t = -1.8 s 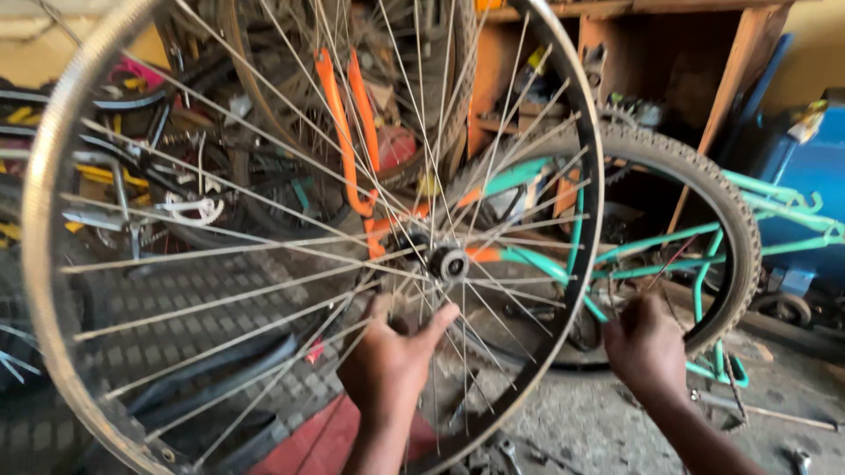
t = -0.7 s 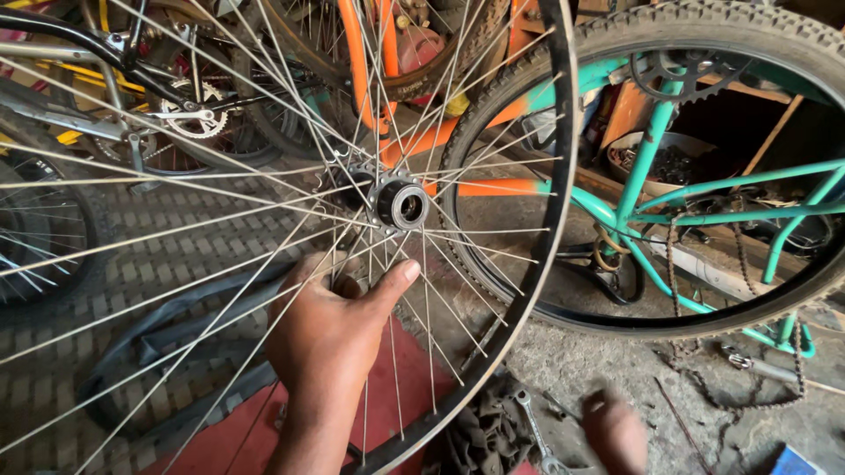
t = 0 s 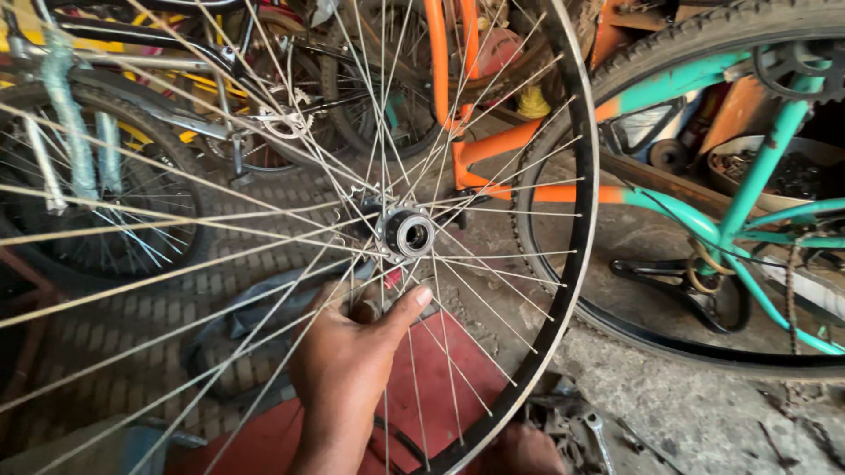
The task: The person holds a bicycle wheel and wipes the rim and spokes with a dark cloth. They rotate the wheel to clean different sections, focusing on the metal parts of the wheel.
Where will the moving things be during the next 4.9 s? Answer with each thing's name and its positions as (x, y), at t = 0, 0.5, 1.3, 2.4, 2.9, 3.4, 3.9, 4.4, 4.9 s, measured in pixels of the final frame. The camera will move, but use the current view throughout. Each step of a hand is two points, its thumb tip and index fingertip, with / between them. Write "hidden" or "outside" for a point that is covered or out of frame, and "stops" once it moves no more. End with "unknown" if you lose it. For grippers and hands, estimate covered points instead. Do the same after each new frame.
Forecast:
bare spoked bicycle wheel without tire: (396, 228) (393, 222) (420, 180) (597, 183) (617, 193) (609, 193) (625, 181) (610, 180) (677, 178)
dark cloth rag: (557, 422) (560, 434) (638, 304) (808, 303) (805, 314) (669, 318) (670, 288) (650, 349) (690, 283)
left hand: (424, 293)/(378, 320) (431, 283)/(386, 319) (458, 247)/(403, 261) (602, 249)/(523, 207) (624, 266)/(536, 228) (612, 258)/(523, 227) (612, 254)/(531, 204) (565, 237)/(533, 216) (622, 239)/(578, 204)
right hand: (482, 433)/(492, 426) (428, 399)/(437, 394) (801, 176)/(776, 164) outside/(841, 184) outside/(821, 212) (658, 364)/(642, 347) (664, 346)/(687, 356) (640, 292)/(668, 308) outside

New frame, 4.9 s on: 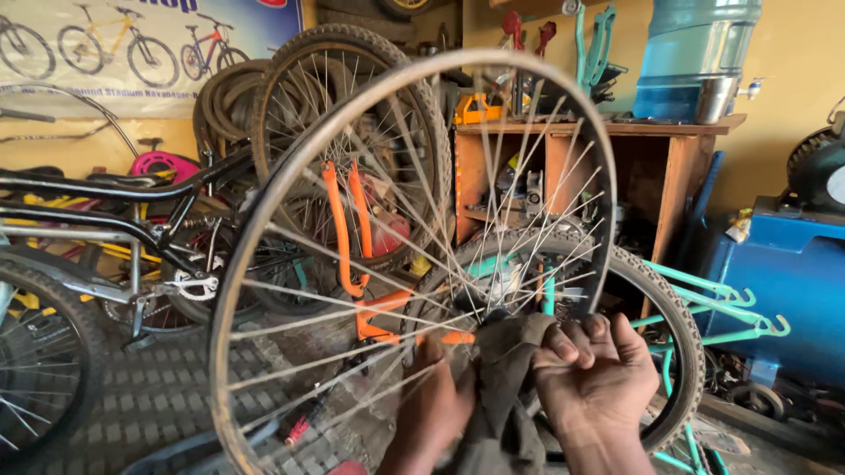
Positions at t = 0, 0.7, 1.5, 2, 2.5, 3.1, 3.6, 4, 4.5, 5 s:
bare spoked bicycle wheel without tire: (491, 323) (513, 350) (630, 304) (676, 335) (672, 354) (614, 373) (514, 348) (470, 340) (454, 331) (457, 332)
dark cloth rag: (502, 389) (544, 397) (703, 261) (620, 345) (674, 373) (643, 399) (547, 379) (505, 366) (555, 388) (563, 427)
left hand: (475, 367)/(444, 344) (486, 375)/(474, 310) (567, 408)/(547, 361) (627, 287)/(613, 219) (648, 383)/(659, 305) (607, 415)/(578, 343) (491, 380)/(488, 330) (466, 382)/(445, 327) (468, 366)/(426, 322) (469, 369)/(431, 324)
right hand: (625, 316)/(609, 331) (640, 315)/(612, 327) (774, 324)/(763, 325) (825, 331)/(794, 336) (825, 355)/(783, 350) (756, 348)/(723, 353) (598, 331)/(598, 337) (534, 365)/(535, 374) (610, 356)/(581, 349) (555, 365)/(562, 366)

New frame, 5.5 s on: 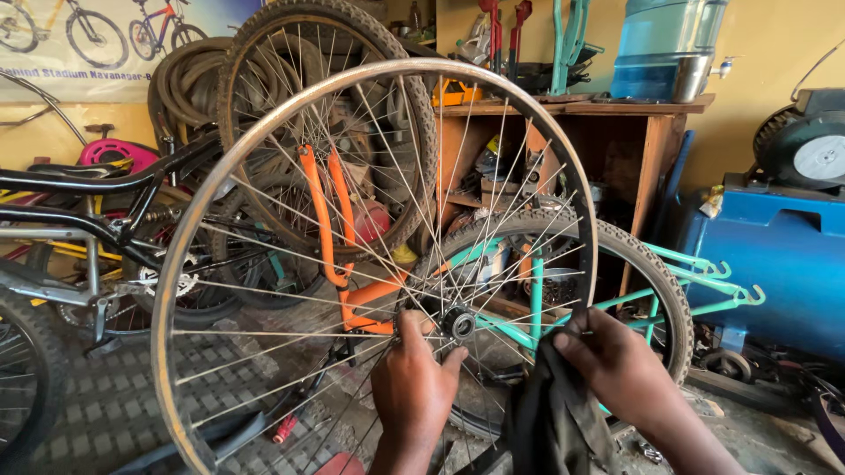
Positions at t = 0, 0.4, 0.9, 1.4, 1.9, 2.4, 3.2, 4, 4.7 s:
bare spoked bicycle wheel without tire: (449, 321) (444, 320) (435, 324) (436, 330) (446, 329) (449, 326) (467, 324) (449, 323) (417, 372)
dark cloth rag: (554, 409) (539, 407) (531, 422) (496, 425) (481, 430) (503, 428) (511, 414) (539, 472) outside
left hand: (463, 352)/(423, 320) (461, 353)/(420, 323) (457, 354)/(411, 330) (454, 355)/(411, 335) (447, 354)/(425, 331) (454, 350)/(426, 328) (472, 366)/(443, 325) (456, 357)/(424, 334) (426, 412)/(395, 383)
right hand: (561, 336)/(570, 342) (552, 337)/(548, 340) (537, 357)/(540, 354) (467, 369)/(457, 333) (452, 382)/(459, 330) (481, 393)/(471, 332) (495, 370)/(479, 323) (498, 374)/(523, 352) outside

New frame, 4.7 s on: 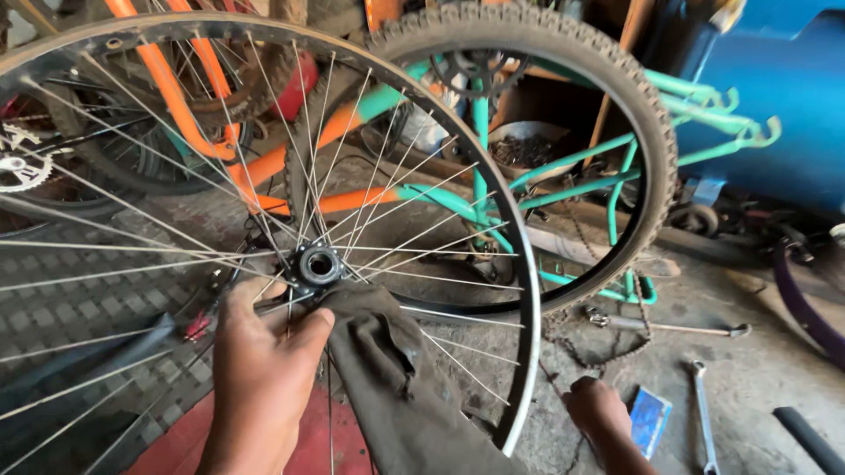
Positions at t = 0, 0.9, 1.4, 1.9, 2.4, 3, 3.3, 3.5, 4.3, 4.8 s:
bare spoked bicycle wheel without tire: (314, 267) (308, 245) (316, 231) (331, 222) (336, 228) (343, 236) stops
dark cloth rag: (403, 396) (393, 351) (394, 333) (399, 357) (398, 366) (390, 347) (397, 345) stops
thin reddish metal rod: (557, 389) (546, 360) (533, 325) (419, 369) (415, 372) (494, 348) (507, 347) (464, 370) hidden hidden
left hand: (325, 315)/(286, 282) (324, 288)/(285, 263) (324, 276)/(301, 248) (338, 268)/(302, 230) (343, 272)/(316, 236) (342, 278)/(310, 233) (344, 276)/(314, 233) (354, 276)/(319, 234) (346, 278)/(316, 234) (346, 277)/(317, 236)
right hand: (559, 390)/(570, 387) (614, 259)/(605, 250) (499, 246)/(485, 196) (376, 308)/(352, 269) (377, 296)/(363, 273) (396, 293)/(374, 273) (408, 293)/(391, 264) (405, 300)/(387, 268) (396, 281)/(374, 264) (403, 273)/(391, 262)

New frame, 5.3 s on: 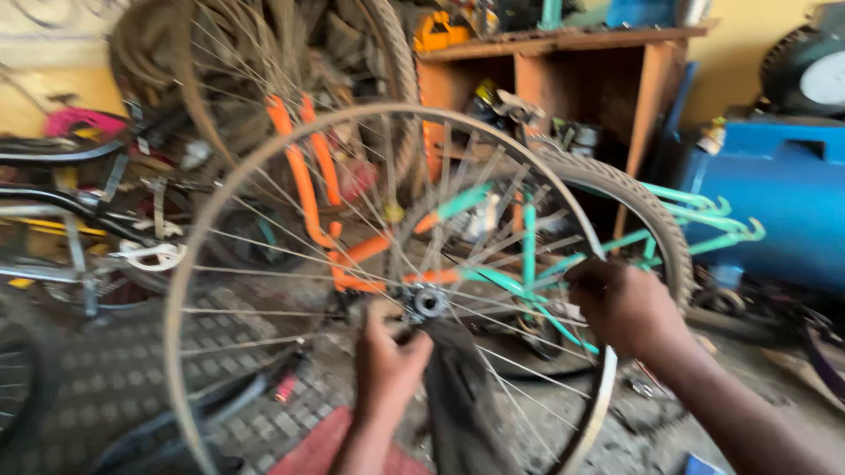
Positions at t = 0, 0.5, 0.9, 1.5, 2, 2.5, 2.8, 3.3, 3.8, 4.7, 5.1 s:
bare spoked bicycle wheel without tire: (425, 303) (410, 293) (419, 293) (428, 290) (433, 291) (433, 291) (443, 296) (447, 299) (457, 298) (473, 319) (480, 282)
dark cloth rag: (462, 402) (461, 419) (477, 407) (495, 392) (505, 385) (532, 345) (515, 356) (486, 337) (476, 355) (485, 358) (487, 371)
left hand: (421, 332)/(399, 307) (410, 323)/(383, 302) (419, 322)/(391, 301) (433, 318)/(406, 301) (439, 321)/(411, 303) (448, 309)/(416, 306) (461, 316)/(428, 305) (446, 320)/(427, 313) (460, 328)/(441, 314) (468, 337)/(453, 320) (463, 307)/(448, 279)
right hand: (572, 292)/(571, 280) (658, 381)/(647, 363) (522, 325)/(518, 321) (499, 321)/(497, 320) (507, 306)/(513, 304) (531, 255)/(528, 258) (513, 274)/(515, 270) (483, 408)/(491, 394) (486, 416)/(490, 413) (483, 440)/(473, 423) (544, 300)/(520, 280)

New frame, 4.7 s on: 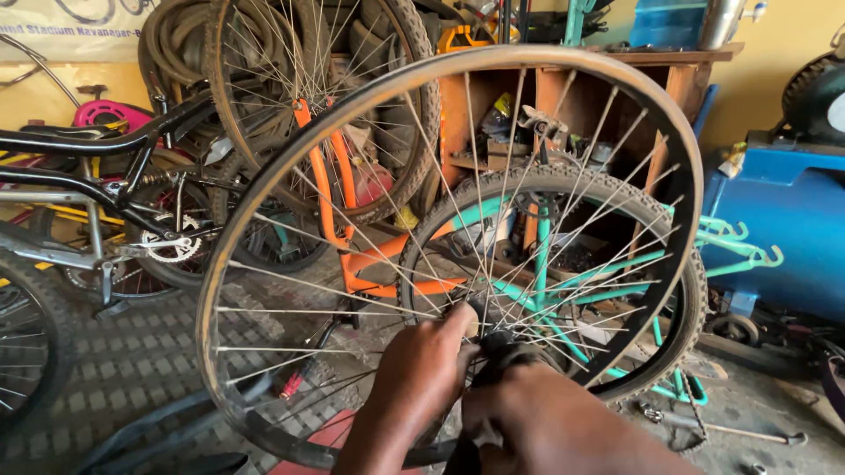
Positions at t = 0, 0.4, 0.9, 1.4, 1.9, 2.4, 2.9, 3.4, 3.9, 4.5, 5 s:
bare spoked bicycle wheel without tire: (486, 330) (495, 293) (497, 273) (489, 268) (486, 309) (412, 392) (417, 417) (415, 423) (442, 403) (436, 400) (436, 390)
dark cloth rag: (496, 369) (500, 382) (506, 371) (497, 363) (507, 373) (413, 458) outside outside (439, 461) outside outside
left hand: (479, 347)/(465, 329) (476, 317)/(463, 288) (491, 300)/(478, 286) (474, 300)/(463, 284) (473, 344)/(458, 312) (386, 435)/(388, 417) (404, 398)/(395, 358) (398, 283)/(372, 265) (446, 260)/(420, 244) (443, 241)/(417, 233) (347, 282)/(323, 272)
right hand: (490, 453)/(481, 435) (561, 314)/(538, 293) (532, 405)/(520, 393) (611, 282)/(583, 279) (565, 293)/(566, 295) (460, 400)/(451, 402) (454, 432)/(437, 428) (486, 427)/(476, 425) outside outside (498, 392)/(494, 394)

